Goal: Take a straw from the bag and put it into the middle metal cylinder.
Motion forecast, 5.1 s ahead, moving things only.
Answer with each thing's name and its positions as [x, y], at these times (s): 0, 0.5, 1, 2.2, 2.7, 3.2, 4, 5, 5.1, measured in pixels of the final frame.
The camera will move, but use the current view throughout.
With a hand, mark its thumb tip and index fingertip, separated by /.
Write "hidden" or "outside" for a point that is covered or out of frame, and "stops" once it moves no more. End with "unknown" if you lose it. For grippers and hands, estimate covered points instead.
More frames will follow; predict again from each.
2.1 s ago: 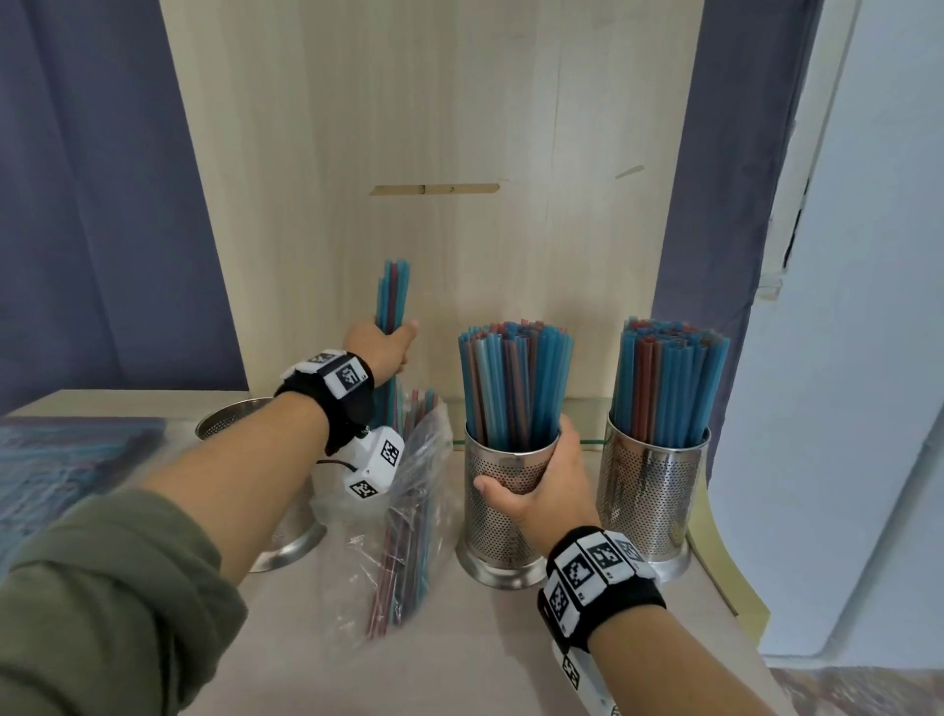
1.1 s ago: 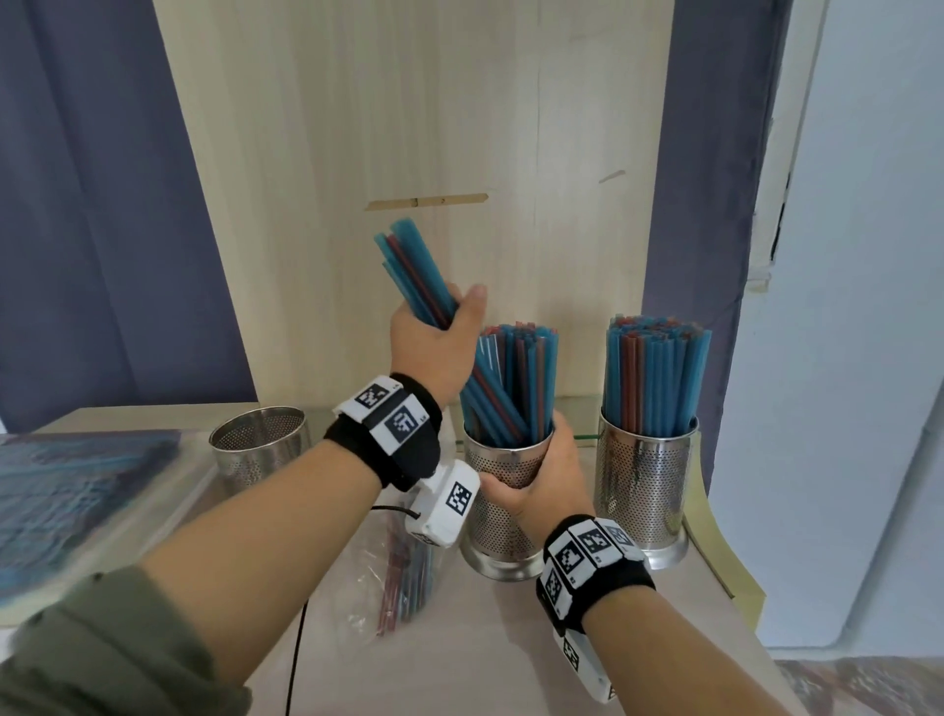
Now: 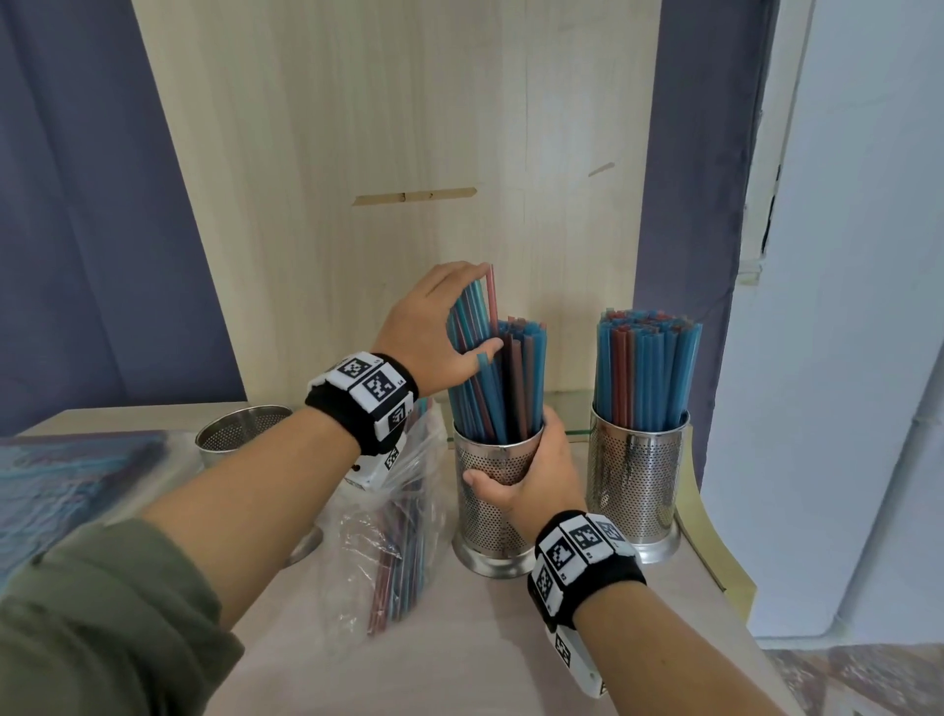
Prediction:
bunch of blue and red straws: [401, 539] [401, 539] [401, 539] [401, 539] [386, 491] [372, 494] [304, 461] [21, 339] hidden
crumpled clear plastic bag: [386, 526] [386, 526] [386, 526] [386, 526] [397, 503] [393, 508] [367, 496] [328, 501] [328, 501]
perforated metal cylinder: [496, 502] [495, 504] [494, 504] [493, 503] [493, 502] [492, 504] [492, 502] [482, 510] [477, 509]
left hand: [495, 342]/[481, 267] [501, 348]/[499, 287] [501, 355]/[501, 308] [420, 419]/[381, 451] [453, 413]/[393, 441] [422, 437]/[386, 405] [402, 409]/[398, 403] [274, 233]/[281, 263] [283, 245]/[292, 275]
right hand: [464, 475]/[528, 405] [463, 476]/[525, 405] [464, 478]/[526, 405] [462, 478]/[524, 406] [464, 477]/[520, 404] [463, 479]/[524, 405] [464, 477]/[526, 404] [458, 437]/[554, 363] [445, 419]/[547, 334]

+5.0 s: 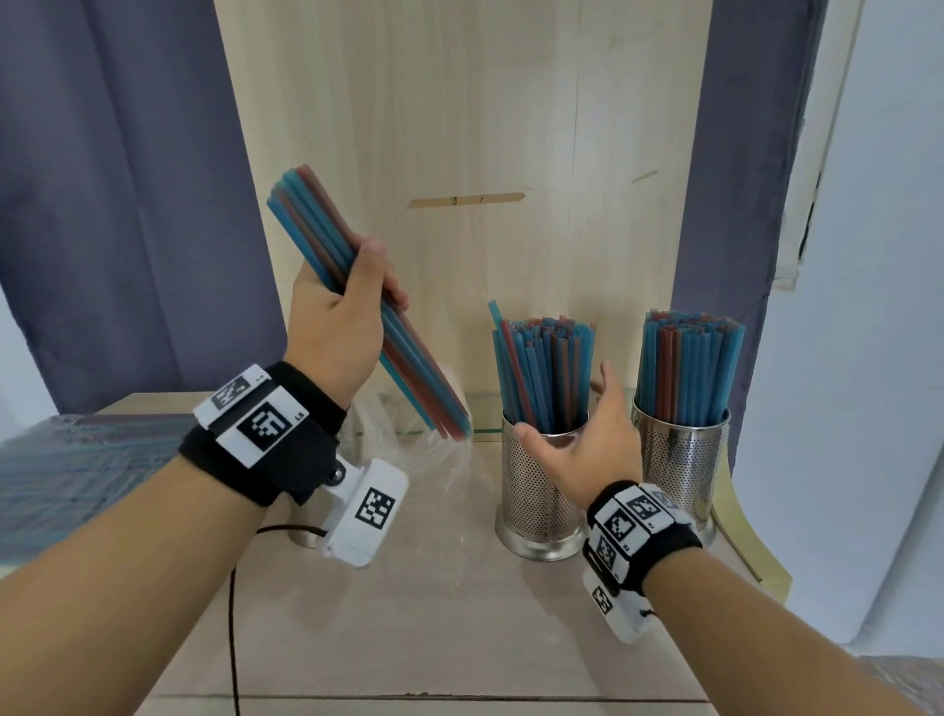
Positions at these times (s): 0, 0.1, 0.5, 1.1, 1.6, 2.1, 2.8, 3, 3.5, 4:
bunch of blue and red straws: [372, 306] [373, 319] [358, 332] [458, 267] [493, 259] [502, 295] [549, 316] [541, 319] [526, 313] [533, 327]
left hand: [372, 234]/[377, 260] [379, 245]/[386, 271] [387, 254]/[391, 279] [440, 200]/[445, 224] [455, 196]/[454, 214] [454, 230]/[462, 250] [495, 276]/[499, 291] [506, 280]/[515, 295] [526, 281]/[524, 295] [544, 306]/[535, 295]
right hand: [513, 425]/[601, 359] [502, 407]/[597, 331] [531, 393]/[604, 339] [529, 370]/[583, 265] [507, 412]/[595, 309] [545, 407]/[573, 370] [537, 442]/[584, 358] [519, 430]/[575, 341] [519, 419]/[557, 347] [502, 413]/[557, 349]

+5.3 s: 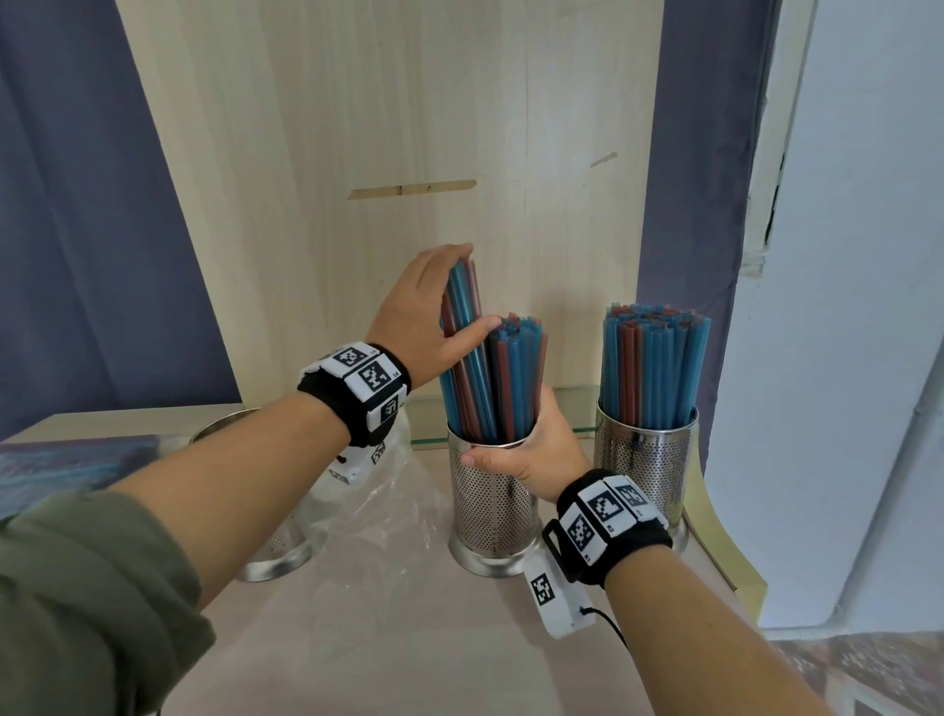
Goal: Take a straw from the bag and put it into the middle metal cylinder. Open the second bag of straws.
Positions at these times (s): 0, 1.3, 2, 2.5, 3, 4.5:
bunch of blue and red straws: [469, 354] [481, 381] hidden hidden hidden hidden
crumpled clear plastic bag: [376, 517] [376, 517] [370, 489] [373, 525] [439, 530] [470, 473]
perforated metal cylinder: [493, 505] [497, 505] [505, 517] [635, 632] [696, 635] [696, 635]
perforated metal cylinder: [273, 531] [273, 531] [273, 531] [273, 531] [273, 531] [309, 526]
left hand: [494, 314]/[464, 247] [476, 389]/[487, 280] [406, 478]/[355, 392] [441, 589]/[398, 460] [471, 605]/[456, 479] [363, 483]/[296, 410]
right hand: [461, 462]/[503, 382] [465, 462]/[518, 374] [478, 483]/[538, 396] [600, 575]/[642, 466] [560, 577]/[662, 433] [476, 526]/[487, 465]

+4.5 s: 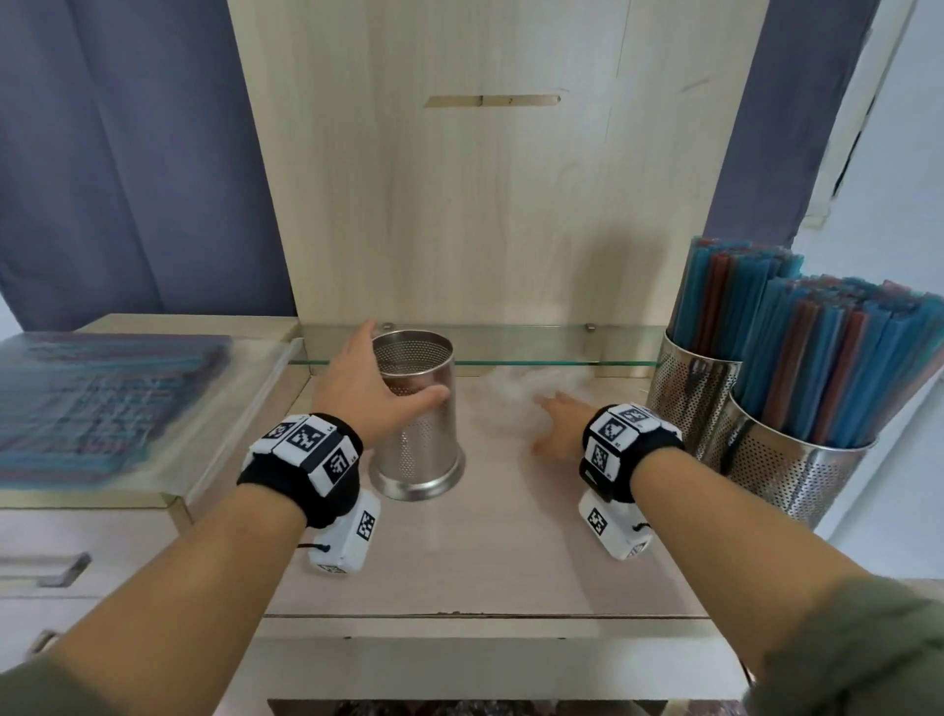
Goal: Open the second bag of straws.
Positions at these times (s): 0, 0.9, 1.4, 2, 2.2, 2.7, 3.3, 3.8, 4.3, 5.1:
crumpled clear plastic bag: [534, 393] [597, 400] hidden hidden hidden hidden hidden hidden hidden hidden
perforated metal cylinder: [415, 416] [500, 451] [603, 457] [590, 413] stops
clear plastic pack of straws: [96, 406] [96, 406] [44, 412] [408, 260] [464, 315] [500, 369] [513, 415] [475, 417] [465, 422] [482, 423]
left hand: [445, 389]/[376, 318] [387, 402]/[318, 321] [215, 398]/[229, 360] [365, 175]/[367, 152] [379, 142]/[381, 110] [455, 197]/[449, 161] [447, 249]/[446, 225] [433, 261]/[431, 269] [436, 277]/[430, 273] [447, 260]/[435, 298]
right hand: [530, 443]/[538, 391] [459, 401]/[514, 337] [533, 392]/[589, 337] [532, 372]/[600, 293] [457, 349]/[482, 262] [471, 355]/[491, 326] [499, 279]/[488, 257] [440, 242]/[443, 291] [437, 260]/[441, 281] [456, 241]/[446, 253]

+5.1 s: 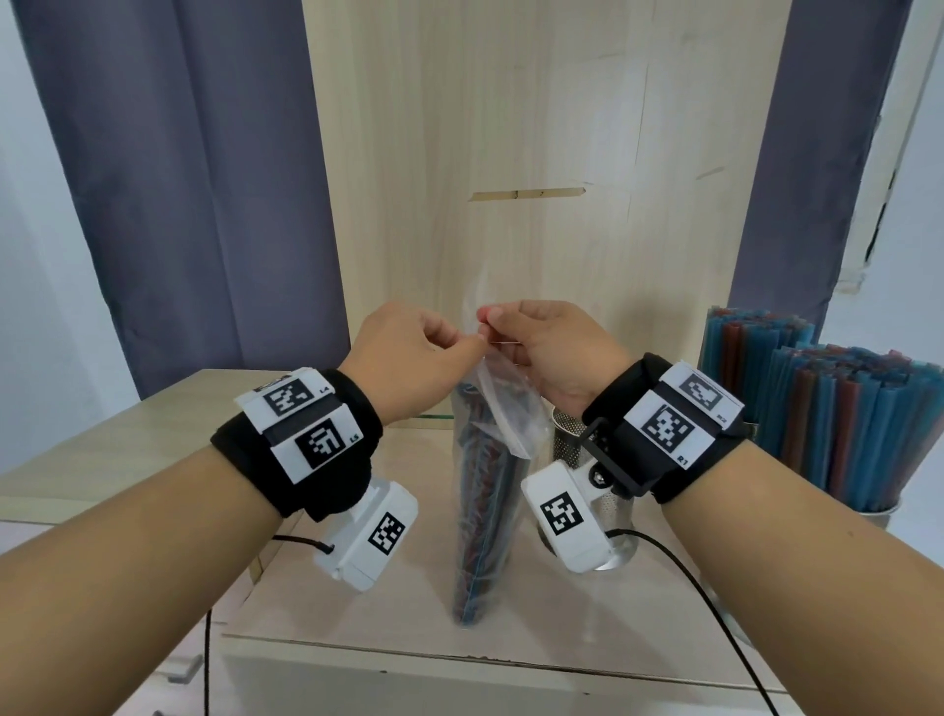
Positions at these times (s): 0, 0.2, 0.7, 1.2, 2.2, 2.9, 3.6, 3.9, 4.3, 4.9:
left hand: [479, 333]/[469, 363] [446, 320]/[460, 344] [470, 304]/[482, 310] [482, 329]/[489, 309] [465, 334]/[487, 331] [479, 320]/[476, 280] [453, 339]/[448, 286] [459, 359]/[434, 287] [479, 419]/[429, 313] [451, 470]/[432, 347]
right hand: [487, 317]/[479, 327] [486, 322]/[485, 318] [480, 306]/[486, 318] [488, 309]/[498, 327] [507, 335]/[507, 342] [508, 311]/[519, 298] [541, 322]/[529, 352] [521, 410]/[494, 355] [490, 406]/[513, 358] [495, 450]/[509, 339]

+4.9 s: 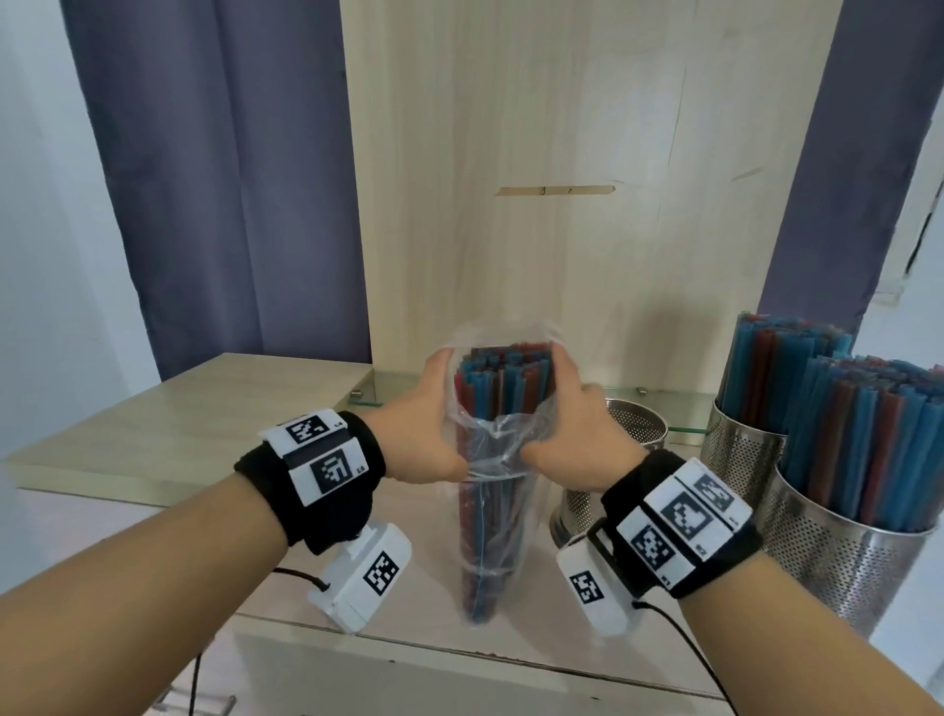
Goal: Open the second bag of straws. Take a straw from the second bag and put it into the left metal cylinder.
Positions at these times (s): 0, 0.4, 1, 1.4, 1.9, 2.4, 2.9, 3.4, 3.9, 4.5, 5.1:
perforated metal cylinder: [608, 475] [608, 475] [608, 475] [608, 475] [608, 475] [608, 475] [608, 475] [608, 475] [608, 475] [608, 475] [569, 454]
bunch of blue and red straws: hidden hidden hidden hidden hidden [526, 391] [529, 392] [555, 342] [615, 251] [621, 401] [603, 395]
left hand: [468, 465]/[454, 340] [474, 471]/[449, 322] [507, 508]/[464, 357] [512, 505]/[492, 391] [518, 472]/[455, 373] [509, 470]/[441, 379] [511, 469]/[445, 376] [507, 465]/[444, 378] [505, 461]/[446, 379] stops
right hand: [513, 448]/[532, 335] [517, 456]/[527, 332] [481, 466]/[507, 378] [477, 454]/[511, 377] [506, 394]/[551, 339] [500, 386]/[517, 362] [505, 390]/[508, 376] [535, 297]/[540, 280] [608, 170]/[617, 146] [596, 354]/[604, 345] [580, 405]/[652, 366]

